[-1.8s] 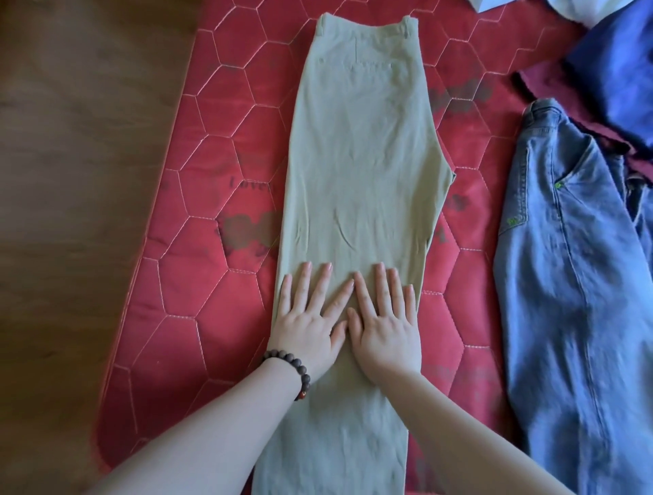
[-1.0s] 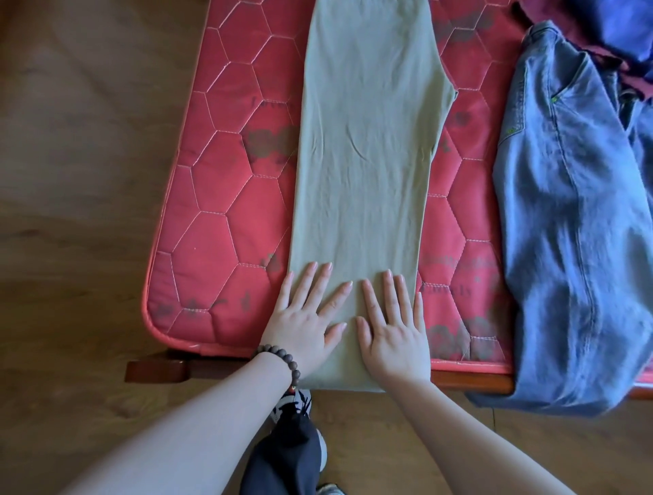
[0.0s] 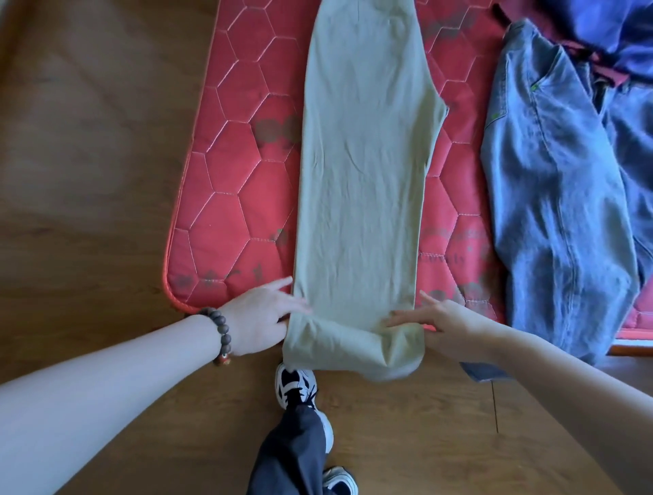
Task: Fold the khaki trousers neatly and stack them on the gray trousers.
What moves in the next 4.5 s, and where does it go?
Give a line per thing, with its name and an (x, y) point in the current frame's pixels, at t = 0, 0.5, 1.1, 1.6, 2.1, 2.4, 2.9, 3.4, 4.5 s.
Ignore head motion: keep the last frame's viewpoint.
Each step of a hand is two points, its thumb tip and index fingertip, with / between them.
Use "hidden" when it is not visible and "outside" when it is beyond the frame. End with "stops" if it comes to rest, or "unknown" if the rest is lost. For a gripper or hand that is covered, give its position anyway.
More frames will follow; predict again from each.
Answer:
khaki trousers: (362, 199) (364, 196) (364, 201) (361, 190) (361, 174) (363, 162) (365, 156) (365, 149) (362, 127)
left hand: (281, 307)/(315, 297) (313, 250)/(295, 268) (318, 173)/(318, 175) (318, 115)/(315, 130) (322, 67)/(319, 76) (325, 42)/(323, 48) (323, 32)/(322, 39) (325, 52)/(310, 60) (342, 23)/(340, 3)
right hand: (412, 334)/(385, 337) (400, 264)/(403, 283) (396, 200)/(395, 204) (398, 127)/(403, 134) (403, 84)/(416, 90) (408, 60)/(415, 67) (405, 41)/(411, 55) (399, 60)/(416, 61) (358, 25)/(366, 5)

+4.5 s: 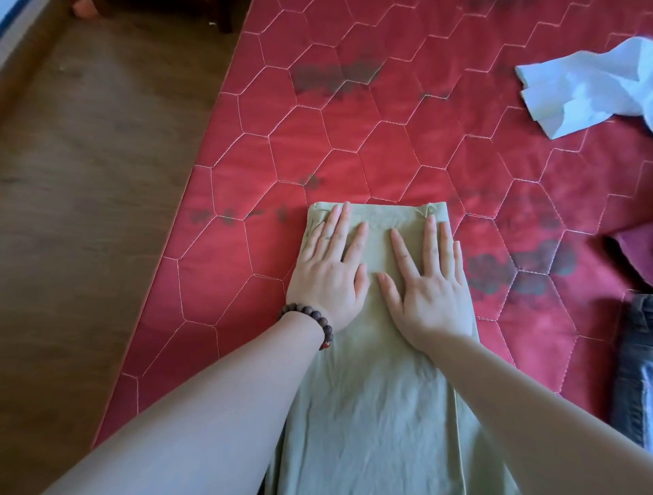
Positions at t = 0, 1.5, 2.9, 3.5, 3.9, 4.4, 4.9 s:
left hand: (358, 262)/(359, 223) outside outside/(345, 434) outside/(343, 427) outside/(344, 426) outside/(341, 429) (274, 480)/(308, 446)
right hand: (383, 271)/(399, 229) outside (444, 439)/(456, 385) (464, 288)/(483, 247) (303, 347)/(287, 297) (323, 426)/(309, 370) outside/(522, 445)

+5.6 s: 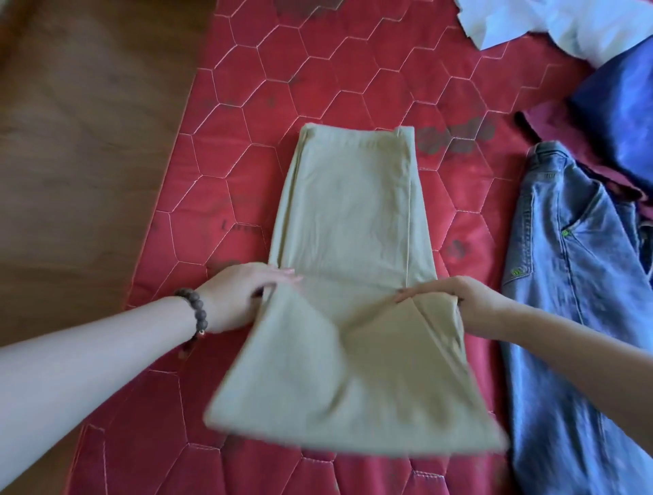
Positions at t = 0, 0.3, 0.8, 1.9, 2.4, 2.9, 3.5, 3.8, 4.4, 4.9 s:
khaki trousers: (355, 286) (351, 260) (359, 258) (347, 254) (347, 254) (358, 255) (350, 253) (350, 253) (350, 253) (348, 281)
left hand: (277, 291)/(296, 278) (275, 275)/(263, 300) (274, 250)/(267, 272) (328, 283)/(324, 238) (325, 279)/(312, 233) (329, 161)/(314, 163) (346, 204)/(346, 171) (334, 222)/(323, 175) (313, 283)/(314, 228) (314, 274)/(317, 237)
right hand: (426, 314)/(401, 301) (411, 298)/(408, 304) (431, 283)/(422, 298) (350, 267)/(338, 231) (348, 203)/(355, 172) (393, 177)/(408, 181) (357, 204)/(361, 177) (364, 212)/(376, 179) (379, 273)/(397, 235) (378, 289)/(401, 235)

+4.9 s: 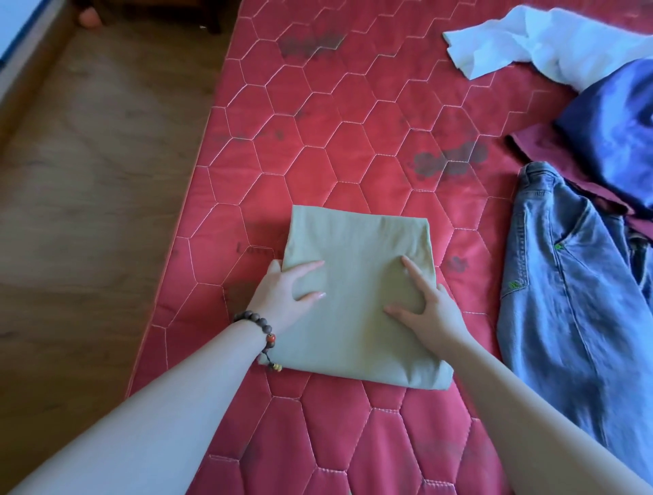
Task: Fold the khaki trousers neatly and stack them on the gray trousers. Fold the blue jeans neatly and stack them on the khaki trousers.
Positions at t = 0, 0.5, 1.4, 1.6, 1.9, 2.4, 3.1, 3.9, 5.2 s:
khaki trousers: (355, 298) (417, 368) hidden hidden hidden outside outside outside outside
left hand: (323, 293)/(324, 258) (359, 371)/(357, 306) unknown
right hand: (383, 305)/(403, 254) (474, 400)/(518, 319) unknown

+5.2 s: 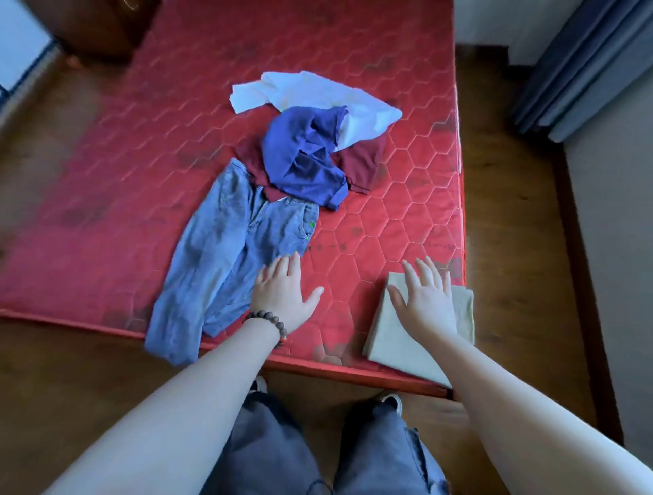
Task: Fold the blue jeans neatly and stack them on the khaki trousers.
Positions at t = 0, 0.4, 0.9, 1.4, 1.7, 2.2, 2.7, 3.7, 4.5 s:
blue jeans: (227, 255) (227, 255) (227, 255) (227, 255) (249, 248) (237, 286) (236, 286) outside outside
left hand: (320, 282)/(294, 249) (183, 264)/(163, 228) (152, 227)/(143, 197) (232, 206)/(211, 182) (244, 205)/(224, 196) (225, 238)/(207, 227) (225, 215)/(216, 205) outside outside
right hand: (392, 282)/(406, 258) (247, 266)/(266, 245) (222, 247)/(242, 232) (271, 217)/(299, 206) (282, 219)/(304, 211) (270, 252)/(292, 247) (279, 241)/(291, 233) outside outside

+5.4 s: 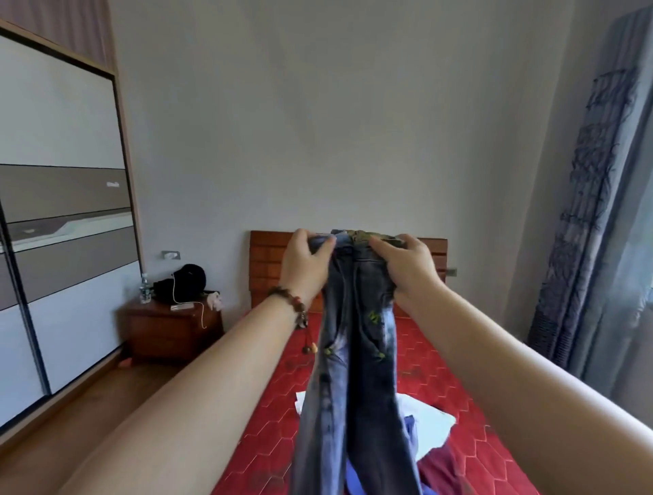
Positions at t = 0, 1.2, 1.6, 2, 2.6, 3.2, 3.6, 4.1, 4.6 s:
blue jeans: (354, 367) (346, 365) (367, 370) (334, 353) outside hidden hidden outside outside
left hand: (331, 237)/(321, 243) (317, 242)/(306, 229) (322, 222)/(312, 208) (267, 192)/(252, 179) (81, 216)/(80, 192) outside unknown
right hand: (366, 237)/(374, 245) (378, 278)/(373, 267) (387, 345)/(383, 328) (387, 349)/(391, 348) (191, 321)/(200, 297) outside outside (143, 479)/(161, 468) (238, 456)/(248, 451)

